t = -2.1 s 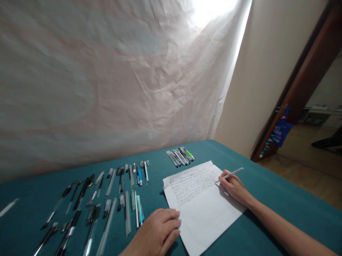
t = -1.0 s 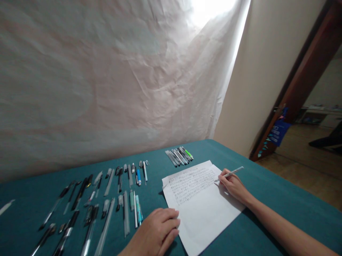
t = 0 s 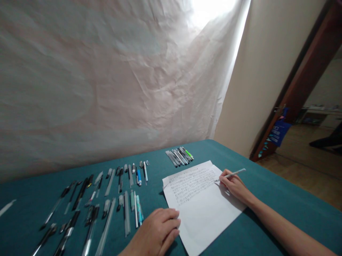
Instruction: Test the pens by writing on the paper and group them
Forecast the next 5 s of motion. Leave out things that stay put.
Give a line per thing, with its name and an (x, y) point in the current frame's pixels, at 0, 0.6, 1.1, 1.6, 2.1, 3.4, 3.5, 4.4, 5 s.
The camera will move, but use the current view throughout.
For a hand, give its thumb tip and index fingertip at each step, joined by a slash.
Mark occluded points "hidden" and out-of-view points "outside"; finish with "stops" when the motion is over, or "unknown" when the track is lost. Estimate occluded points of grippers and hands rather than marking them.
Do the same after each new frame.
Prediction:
white gel pen: (231, 175) (230, 175) (230, 175) (231, 175) (233, 174) (143, 168) (141, 169) (153, 199) (162, 233)
clear pen cap: (147, 163) (147, 163) (147, 163) (147, 163) (147, 163) (147, 163) (147, 166) (153, 189) (151, 196)
left hand: (177, 232)/(185, 224) (177, 232)/(186, 225) (177, 233)/(186, 226) (178, 232)/(186, 225) (178, 234)/(185, 226) (176, 232)/(175, 225) (177, 232)/(174, 226) (149, 199)/(150, 192) (146, 192)/(146, 191)
right hand: (221, 178)/(223, 182) (221, 178)/(223, 182) (222, 178)/(223, 182) (222, 178)/(223, 182) (222, 176)/(224, 181) (150, 171)/(147, 164) (148, 170)/(145, 165) (157, 194)/(158, 187) (169, 227)/(157, 214)

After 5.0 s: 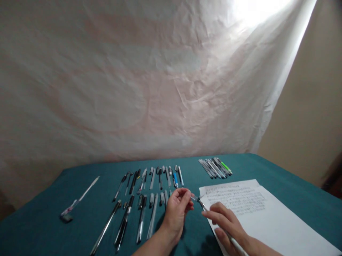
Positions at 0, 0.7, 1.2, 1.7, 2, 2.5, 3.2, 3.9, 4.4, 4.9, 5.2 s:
white gel pen: (223, 230) (228, 231) (221, 231) (204, 202) (202, 196) (228, 163) (227, 166) stops
clear pen cap: (193, 197) (198, 205) (198, 207) (186, 193) (183, 189) (220, 154) hidden hidden hidden hidden hidden
pale blue gel pen: (181, 176) (181, 176) (181, 176) (181, 176) (181, 176) (181, 176) (181, 176) (181, 175) (187, 176) (188, 181) (191, 183)
left hand: (191, 192)/(189, 191) (196, 196)/(196, 198) (196, 197)/(195, 199) (183, 187)/(180, 187) (180, 185)/(177, 184) (190, 206)/(193, 205) (191, 209)/(192, 210) (192, 210)/(191, 210) (192, 211)/(191, 211) (190, 202)/(190, 193) (189, 200)/(188, 195)
right hand: (217, 232)/(204, 215) (212, 219)/(207, 216) (209, 220)/(203, 217) (210, 208)/(207, 209) (209, 199)/(207, 202) (233, 166)/(233, 169) (230, 165)/(230, 168) (182, 176)/(182, 169) (188, 179)/(186, 176) (186, 188)/(184, 186) (186, 192)/(187, 190)

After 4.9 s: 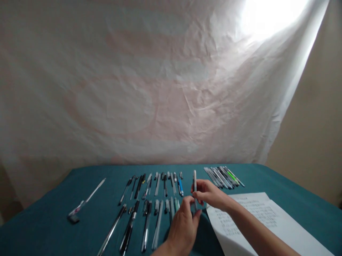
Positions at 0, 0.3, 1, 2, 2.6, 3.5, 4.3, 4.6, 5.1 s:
pale blue gel pen: (195, 189) (199, 191) (206, 197) (200, 198) (200, 200) (207, 204) (214, 207) stops
black ink refill: (193, 185) (194, 186) (222, 164) hidden hidden hidden hidden hidden hidden
small pen tip cone: hidden hidden hidden hidden (183, 178) (193, 182) (221, 179) (217, 186) (215, 191)
translucent gray pen cap: (181, 175) (181, 175) (181, 175) (181, 175) (186, 178) (192, 183) stops
left hand: (197, 211)/(197, 201) (197, 209)/(196, 203) (200, 213)/(205, 204) (198, 213)/(202, 207) (199, 215)/(203, 209) (202, 221)/(207, 215) (210, 226)/(213, 220) (210, 226)/(213, 220) (207, 221)/(211, 217)
right hand: (193, 196)/(192, 193) (195, 200)/(195, 198) (220, 164)/(219, 164) (189, 177)/(189, 180) (186, 180)/(181, 182) (197, 187)/(194, 184) (226, 184)/(221, 179) (221, 188)/(217, 182) (218, 193)/(214, 187)

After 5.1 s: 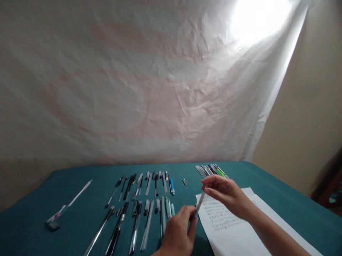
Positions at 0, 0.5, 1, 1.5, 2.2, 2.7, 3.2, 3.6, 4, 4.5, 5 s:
pale blue gel pen: (200, 203) (198, 199) (197, 199) (197, 199) (197, 202) (198, 200) (198, 199) (241, 204) (282, 210) (286, 210) (286, 210)
small pen tip cone: (204, 188) (202, 183) (201, 184) (201, 184) (201, 189) (202, 186) (198, 180) hidden hidden hidden hidden
left hand: (196, 219)/(199, 214) (193, 217)/(197, 214) (193, 217)/(197, 212) (193, 216)/(197, 213) (193, 218)/(197, 214) (194, 216)/(198, 212) (200, 214)/(200, 211) (220, 247)/(221, 226) outside/(223, 240) (219, 255)/(222, 238) unknown
right hand: (206, 190)/(203, 185) (206, 183)/(196, 180) (206, 182)/(195, 181) (204, 182)/(194, 184) (201, 185)/(199, 188) (203, 183)/(198, 189) (207, 185)/(202, 180) (232, 203)/(224, 198) (266, 208)/(267, 211) (272, 209)/(275, 215) (271, 209)/(275, 215)

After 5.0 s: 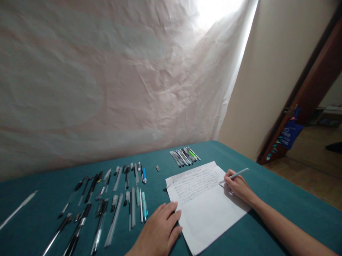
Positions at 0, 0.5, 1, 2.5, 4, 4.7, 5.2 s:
pale blue gel pen: (235, 176) (235, 175) (235, 175) (233, 175) (150, 188) (167, 222) (168, 225)
translucent gray pen cap: (158, 168) (158, 168) (158, 168) (158, 168) hidden hidden (165, 197)
right hand: (225, 178)/(227, 181) (226, 177)/(228, 181) (226, 177)/(228, 181) (223, 175)/(224, 179) (157, 182)/(154, 172) (171, 208)/(161, 196) (170, 209)/(169, 215)

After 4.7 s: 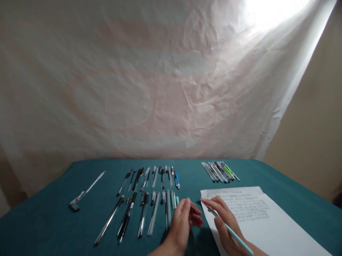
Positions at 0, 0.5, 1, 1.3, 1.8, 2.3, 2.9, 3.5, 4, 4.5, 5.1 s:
pale blue gel pen: (229, 228) (227, 233) (221, 232) (216, 234) (202, 198) (225, 165) (234, 171) stops
translucent gray pen cap: hidden (197, 206) (197, 208) (197, 212) (182, 193) (215, 157) hidden hidden hidden hidden hidden
turquoise pen barrel: (177, 201) (177, 201) (177, 201) (177, 201) (177, 201) (177, 201) (177, 201) (179, 203) (179, 205) (182, 199) (187, 191)
white pen refill: (175, 201) (175, 201) (175, 201) (175, 201) (175, 201) (175, 201) (175, 201) hidden hidden hidden (185, 192)
left hand: (191, 198)/(196, 209) (189, 197)/(195, 207) (193, 200)/(196, 211) (193, 203)/(196, 214) (179, 189)/(183, 193) (194, 206)/(192, 196) (197, 209)/(199, 204) (180, 198)/(183, 195) (173, 194)/(174, 190) (187, 212)/(194, 217) (183, 196)/(183, 193)
right hand: (216, 219)/(204, 203) (214, 220)/(213, 225) (208, 222)/(205, 221) (205, 225)/(201, 228) (210, 204)/(208, 206) (232, 172)/(233, 175) (239, 174)/(240, 177) (184, 201)/(184, 201) (184, 214)/(183, 208) (190, 212)/(191, 214) (185, 201)/(183, 201)

